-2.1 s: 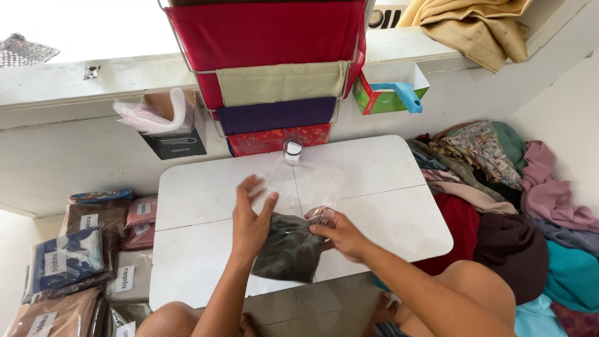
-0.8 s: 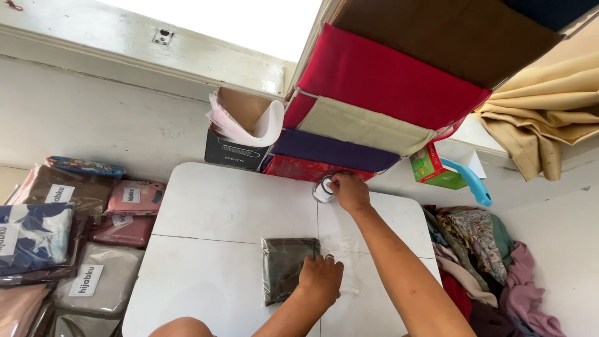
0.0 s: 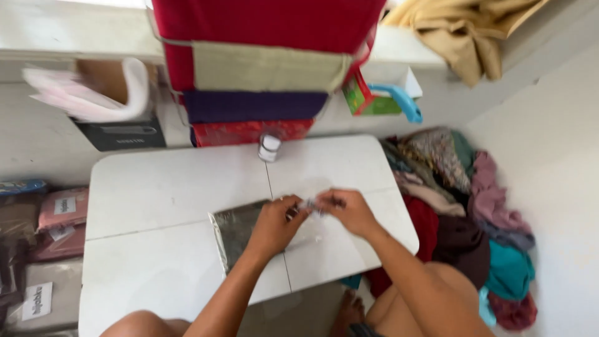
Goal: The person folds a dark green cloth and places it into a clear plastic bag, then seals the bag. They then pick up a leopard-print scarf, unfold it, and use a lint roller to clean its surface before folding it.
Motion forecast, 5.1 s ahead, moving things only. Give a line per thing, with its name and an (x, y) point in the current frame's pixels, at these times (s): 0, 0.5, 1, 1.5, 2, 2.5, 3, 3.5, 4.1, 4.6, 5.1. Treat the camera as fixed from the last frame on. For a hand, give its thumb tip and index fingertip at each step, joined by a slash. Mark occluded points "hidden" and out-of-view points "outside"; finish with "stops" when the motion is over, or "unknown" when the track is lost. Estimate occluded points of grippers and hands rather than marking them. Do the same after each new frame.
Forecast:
dark green cloth in clear plastic bag: (243, 234) (254, 235) (252, 232) (251, 232) (251, 242) (253, 234) (257, 224) (264, 227) (272, 233) (276, 232) (278, 233)
white hijabku label: (308, 205) (315, 193) (309, 208) (300, 205) (290, 216) (287, 220) (286, 216) (291, 217) (291, 223) (284, 228) (285, 234)
left hand: (306, 211)/(305, 205) (256, 231)/(246, 203) (249, 231)/(237, 204) (247, 230)/(236, 205) (250, 228)/(236, 220) (258, 216)/(240, 214) (262, 216)/(247, 210) (267, 215)/(250, 205) (278, 220)/(260, 209) (282, 219)/(263, 209) (273, 245)/(266, 215)
right hand: (319, 205)/(316, 195) (320, 196)/(319, 192) (314, 208)/(313, 206) (302, 210)/(303, 205) (294, 219)/(291, 211) (291, 218)/(286, 205) (294, 219)/(287, 212) (294, 230)/(289, 214) (289, 236)/(288, 223) (287, 232)/(289, 222) (302, 228)/(299, 217)

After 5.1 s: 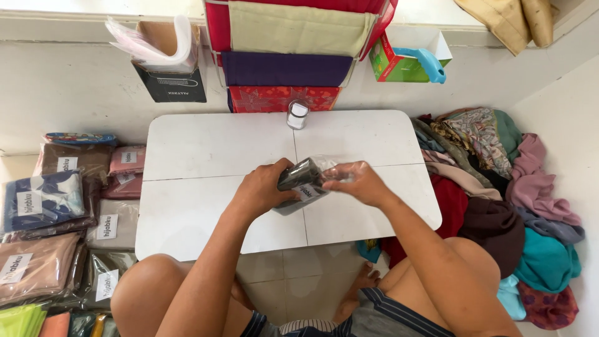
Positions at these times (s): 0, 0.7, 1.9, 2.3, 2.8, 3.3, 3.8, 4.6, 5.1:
dark green cloth in clear plastic bag: (299, 184) (296, 195) (316, 177) (312, 172) (317, 173) (317, 172) (314, 176) stops
white hijabku label: (308, 192) (300, 201) (316, 188) (311, 181) hidden hidden hidden hidden hidden
left hand: (296, 200)/(292, 173) (289, 209)/(290, 188) (298, 182)/(296, 176) (289, 167)/(293, 159) (298, 169)/(297, 159) (294, 165)/(293, 157) (291, 157)/(295, 162) (295, 170)/(293, 158) (288, 161)/(290, 171)
right hand: (324, 188)/(322, 178) (357, 157)/(352, 152) (335, 172)/(333, 160) (338, 170)/(339, 162) (340, 167)/(339, 159) (343, 163)/(349, 142) (338, 167)/(338, 160) (340, 165)/(339, 163) (338, 161)/(343, 148)

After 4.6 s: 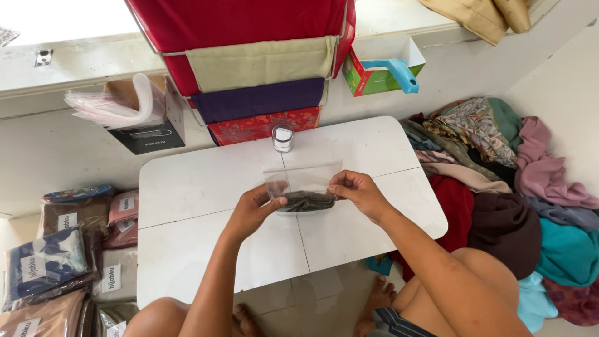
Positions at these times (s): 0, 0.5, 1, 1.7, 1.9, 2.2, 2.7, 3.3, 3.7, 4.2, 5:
dark green cloth in clear plastic bag: (304, 198) (303, 201) (304, 204) (303, 197) (302, 199) (303, 200) (301, 201) (304, 203) (306, 200) (291, 182) (102, 312)
white hijabku label: hidden hidden hidden (302, 201) (297, 188) (299, 192) (302, 192) (303, 195) (301, 192) (286, 174) (89, 310)
left hand: (283, 201)/(282, 188) (278, 191)/(281, 200) (277, 198)/(284, 190) (298, 209)/(278, 190) (295, 197)/(277, 190) (300, 201)/(275, 180) (300, 209)/(293, 180) (305, 210)/(291, 182) (292, 202)/(270, 189) (275, 214)/(242, 170) (94, 316)/(67, 332)
right hand: (330, 188)/(330, 186) (328, 184)/(333, 169) (330, 189)/(323, 188) (316, 204)/(324, 208) (313, 192)/(327, 210) (310, 194)/(328, 176) (304, 201)/(306, 176) (306, 205)/(309, 179) (310, 193)/(324, 181) (311, 155)/(325, 137) (278, 190)/(277, 186)

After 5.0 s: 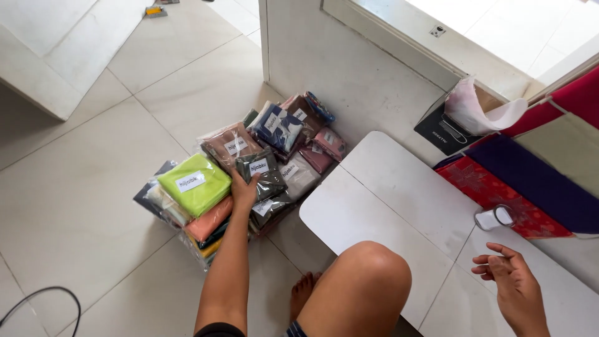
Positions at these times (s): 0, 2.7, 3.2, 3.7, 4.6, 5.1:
dark green cloth in clear plastic bag: (261, 175) hidden hidden hidden (417, 284) (417, 284)
white hijabku label: (258, 167) hidden hidden hidden (336, 233) (336, 233)
leopard-print scarf with tassels: hidden outside outside (515, 251) (506, 295) outside
right hand: (495, 254)/(487, 248) outside outside outside outside (561, 318)/(554, 309)

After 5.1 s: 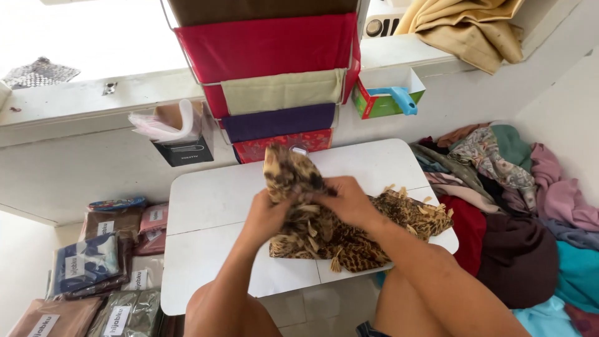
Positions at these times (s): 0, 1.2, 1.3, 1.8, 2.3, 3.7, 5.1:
leopard-print scarf with tassels: (332, 225) (332, 222) (345, 230) (330, 222) (323, 229) stops
left hand: (297, 198)/(298, 193) (280, 195)/(265, 181) (328, 221)/(309, 197) (264, 176)/(272, 177) (249, 181)/(254, 199) (248, 181)/(258, 198) (224, 180)/(236, 185)
right hand: (311, 197)/(310, 194) (369, 167)/(359, 175) (355, 178)/(344, 189) (361, 172)/(368, 185) (362, 194)/(359, 191) (358, 188)/(361, 189) (403, 168)/(394, 164)

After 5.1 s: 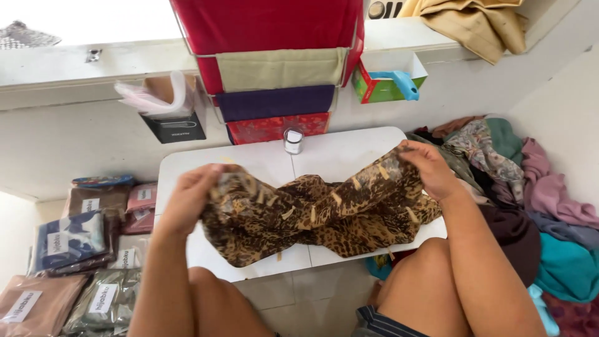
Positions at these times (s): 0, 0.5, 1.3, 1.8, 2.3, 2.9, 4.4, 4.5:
leopard-print scarf with tassels: (318, 215) (333, 222) (334, 210) (333, 215) (334, 217) (338, 212) (331, 194) (328, 197)
left hand: (221, 161)/(233, 168) (303, 196)/(312, 199) (265, 179)/(269, 207) (271, 180)/(277, 181) (290, 209)/(287, 217) (280, 240)/(275, 230) (101, 180)/(106, 171) (138, 162)/(146, 157)
right hand: (403, 158)/(394, 154) (324, 207)/(316, 196) (344, 184)/(350, 194) (351, 184)/(365, 197) (360, 199)/(387, 198) (381, 171)/(396, 179) (447, 151)/(441, 143) (421, 160)/(415, 151)

